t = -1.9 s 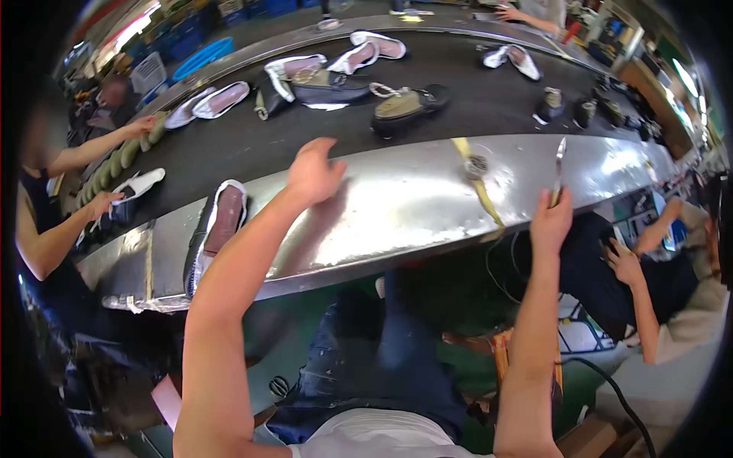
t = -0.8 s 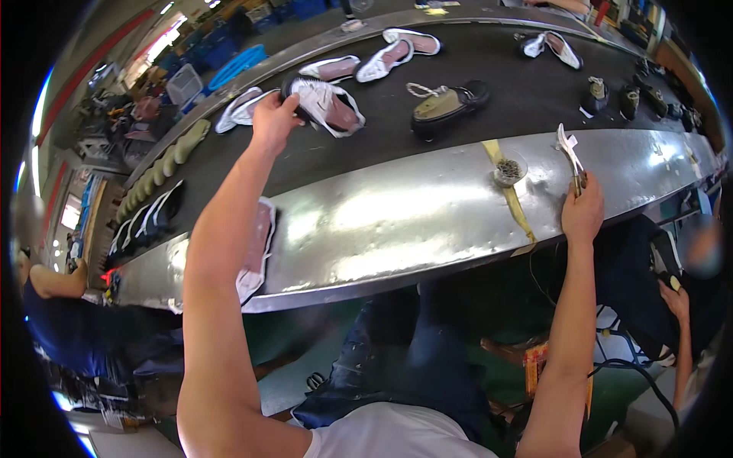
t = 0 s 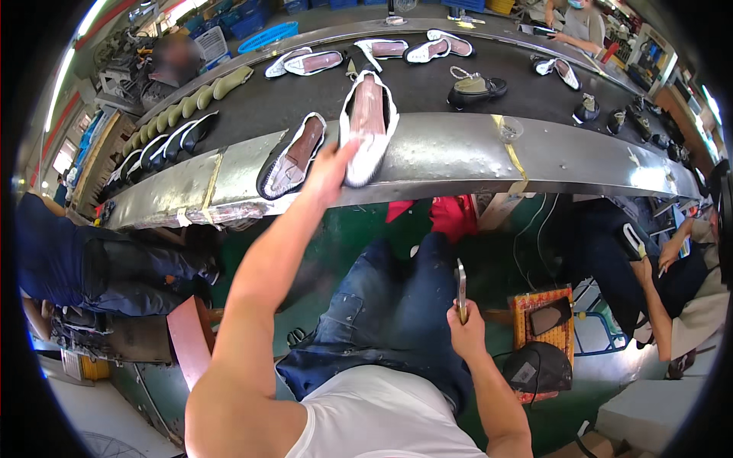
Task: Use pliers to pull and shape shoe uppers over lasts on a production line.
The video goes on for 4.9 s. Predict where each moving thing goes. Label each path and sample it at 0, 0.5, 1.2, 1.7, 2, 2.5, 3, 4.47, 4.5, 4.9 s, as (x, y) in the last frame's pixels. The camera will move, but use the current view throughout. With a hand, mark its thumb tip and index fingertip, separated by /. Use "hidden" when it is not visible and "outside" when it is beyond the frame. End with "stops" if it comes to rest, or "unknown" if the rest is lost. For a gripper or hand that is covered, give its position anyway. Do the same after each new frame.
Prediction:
metal lasting pliers: (460, 291) (458, 240) (444, 274) (434, 316) (430, 307) (427, 321) (446, 300) (448, 310) (451, 310) (427, 346)
black and olive shoe on last: (368, 128) (410, 296) (405, 322) (403, 316) (398, 315) (393, 324) (404, 334) (413, 327) stops
left hand: (356, 140)/(356, 143) (394, 330)/(386, 277) (406, 298)/(409, 266) (405, 282)/(410, 263) (402, 286)/(407, 265) (400, 284)/(400, 264) (411, 360)/(407, 305) (392, 333)/(408, 317) (393, 334)/(410, 315) (405, 354)/(400, 317)
right hand: (450, 310)/(456, 302) (423, 273)/(447, 254) (428, 297)/(434, 288) (430, 334)/(427, 335) (427, 323)/(432, 324) (434, 341)/(436, 334) (424, 327)/(428, 309) (435, 337)/(444, 331) (439, 336)/(448, 332) (444, 360)/(444, 338)

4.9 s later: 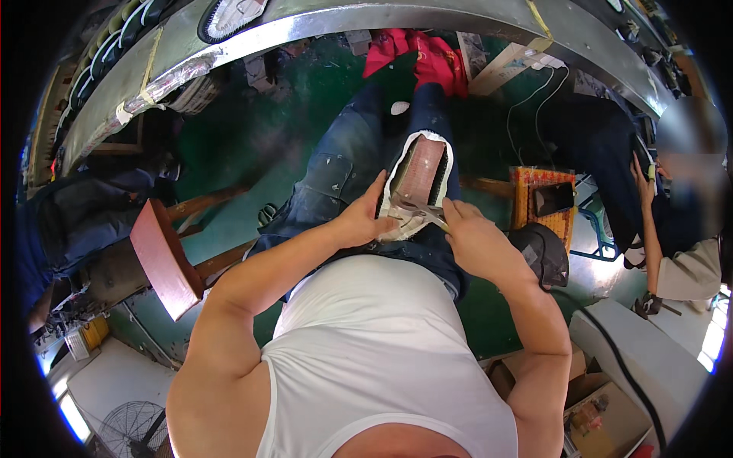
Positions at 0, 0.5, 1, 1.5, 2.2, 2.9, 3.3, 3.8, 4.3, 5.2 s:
metal lasting pliers: (426, 213) (415, 217) (432, 192) (434, 167) (478, 201) (437, 202) (426, 192) (428, 176) (454, 178) (429, 167)
black and olive shoe on last: (416, 185) (409, 182) (415, 183) (426, 180) (423, 165) (415, 179) (405, 184) (405, 180) (412, 179) (407, 184)
left hand: (396, 224)/(387, 177) (370, 172)/(382, 171) (397, 191)/(395, 163) (418, 211)/(423, 170) (386, 193)/(408, 124) (394, 183)/(394, 176) (383, 171)/(393, 160) (399, 176)/(385, 150) (410, 176)/(416, 150) (398, 198)/(380, 155)
right hand: (446, 232)/(447, 204) (430, 239)/(433, 229) (447, 217)/(451, 200) (438, 181)/(449, 184) (476, 213)/(464, 220) (446, 230)/(446, 217) (436, 217)/(446, 214) (438, 202)/(448, 198) (454, 184)/(447, 196) (438, 184)/(448, 193)

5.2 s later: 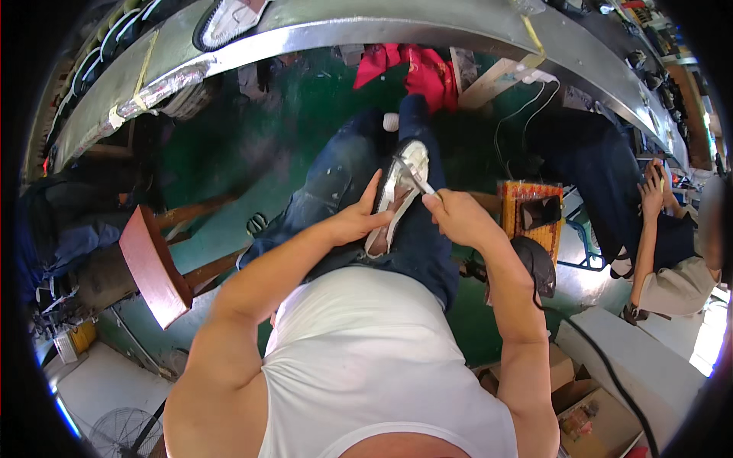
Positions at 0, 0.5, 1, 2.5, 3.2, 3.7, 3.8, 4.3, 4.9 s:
metal lasting pliers: (418, 182) (475, 167) (436, 191) (549, 73) (537, 69) (525, 31) (522, 31) (421, 192) (427, 171)
black and olive shoe on last: (396, 198) (391, 195) (397, 76) outside stops
black and olive shoe on last: (231, 21) (231, 21) (231, 21) (231, 21) (231, 21) (231, 21) (231, 21) (231, 21) (283, 133)
left hand: (387, 212)/(370, 169) (394, 167)/(382, 164) (386, 33)/(398, 45) outside outside outside outside (321, 2)/outside (275, 145)/(283, 130)
right hand: (427, 199)/(436, 208) (465, 181)/(451, 190) (443, 196)/(424, 209) (534, 63)/(557, 70) (526, 65)/(549, 63) (524, 45)/(542, 46) (518, 45)/(539, 48) (409, 212)/(426, 200) (416, 195)/(427, 187)

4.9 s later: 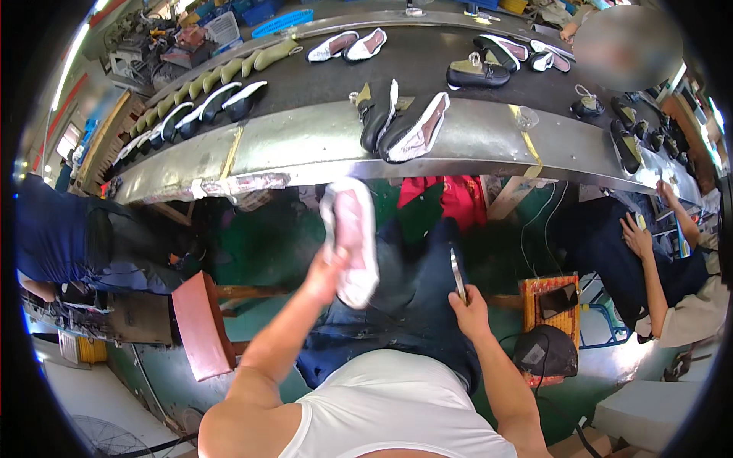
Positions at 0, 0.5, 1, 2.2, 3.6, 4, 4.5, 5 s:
metal lasting pliers: (458, 278) (467, 259) (468, 306) (427, 297) (457, 328) (440, 329) (436, 331) (451, 304)
black and olive shoe on last: (350, 242) (425, 306) (426, 295) (400, 301) (441, 302) (435, 302) (437, 296) (438, 296)
left hand: (344, 249)/(347, 239) (451, 282)/(437, 256) (431, 266)/(433, 245) (395, 275)/(402, 255) (414, 284)/(412, 281) (407, 295)/(418, 293) (406, 289)/(418, 291) (422, 304)/(422, 284)
right hand: (449, 297)/(459, 292) (456, 275)/(461, 270) (461, 327)/(458, 322) (432, 316)/(435, 307) (470, 343)/(469, 327) (457, 345)/(450, 330) (445, 349)/(449, 340) (463, 325)/(465, 309)

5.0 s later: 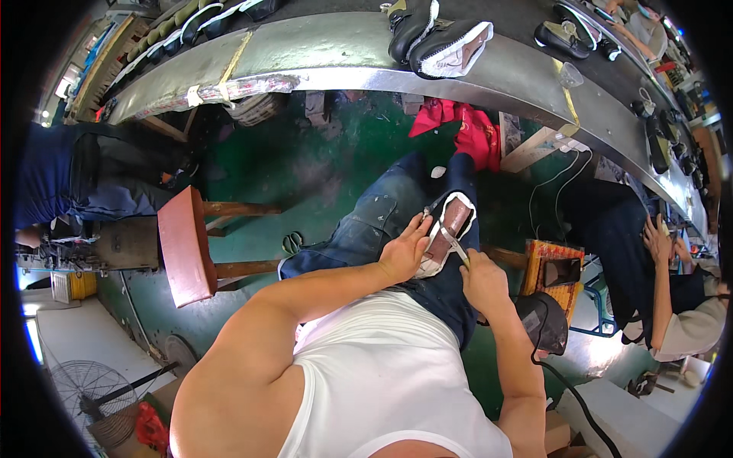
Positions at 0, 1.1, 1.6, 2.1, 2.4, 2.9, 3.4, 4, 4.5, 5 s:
metal lasting pliers: (456, 246) (456, 242) (432, 260) (494, 271) (469, 272) (462, 254) (449, 258) (467, 262) (471, 232) (445, 264)
black and olive shoe on last: (444, 235) (437, 236) (441, 235) (441, 216) (436, 240) (442, 249) (435, 241) stops
left hand: (425, 240)/(428, 218) (414, 254)/(403, 229) (416, 270)/(409, 227) (447, 221)/(444, 169) (433, 246)/(433, 220) (425, 246)/(424, 246) (431, 234)/(429, 213) (438, 244)/(450, 221) (436, 249)/(449, 222) (418, 284)/(418, 233)
right hand: (466, 272)/(470, 254) (457, 261)/(458, 264) (438, 278)/(448, 278) (480, 287)/(477, 289) (466, 299)/(468, 296) (473, 281)/(481, 280) (450, 282)/(453, 272) (465, 277)/(455, 282) (474, 238)/(474, 259) (452, 279)/(461, 284)

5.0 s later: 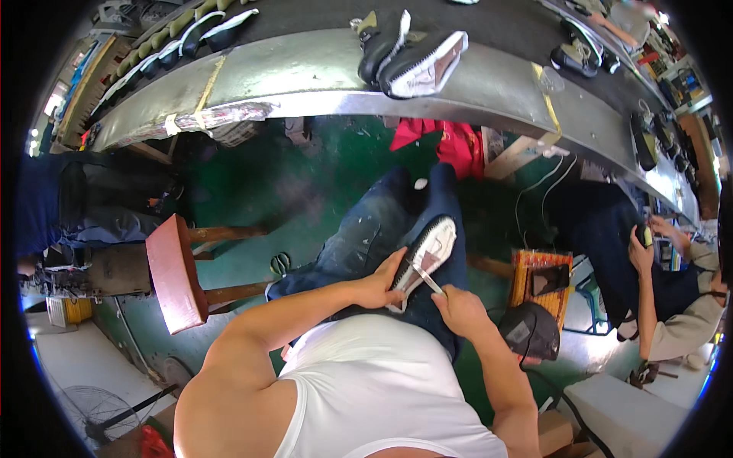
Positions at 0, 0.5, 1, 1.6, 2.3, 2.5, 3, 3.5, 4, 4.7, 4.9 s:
metal lasting pliers: (428, 282) (453, 276) (447, 270) (451, 265) (441, 279) (426, 272) (442, 255) (428, 284) (460, 272) (456, 260) (463, 250)
black and olive shoe on last: (421, 261) (316, 187) outside (318, 4) (318, 4) hidden hidden hidden hidden hidden hidden
black and olive shoe on last: (424, 65) (424, 65) (424, 65) (424, 72) (410, 257) (403, 261) (406, 261) (410, 258) (422, 300) (423, 289) (427, 275)
left hand: (403, 302)/(400, 252) (301, 170)/(319, 165) (327, 10)/outside (462, 57)/(442, 50) (409, 228)/(409, 196) (401, 230)/(403, 197) (408, 226)/(420, 202) (417, 225)/(414, 194) (412, 334)/(433, 269) (415, 324)/(438, 254) (417, 308)/(438, 240)
right hand: (437, 297)/(446, 300) (459, 284)/(445, 294) (455, 274)/(437, 288) (458, 273)/(441, 285) (434, 308)/(430, 300) (416, 296)/(410, 292) (435, 281)/(436, 283) (437, 303)/(439, 287) (439, 298)/(443, 275) (440, 285)/(442, 269) (443, 273)/(451, 255)

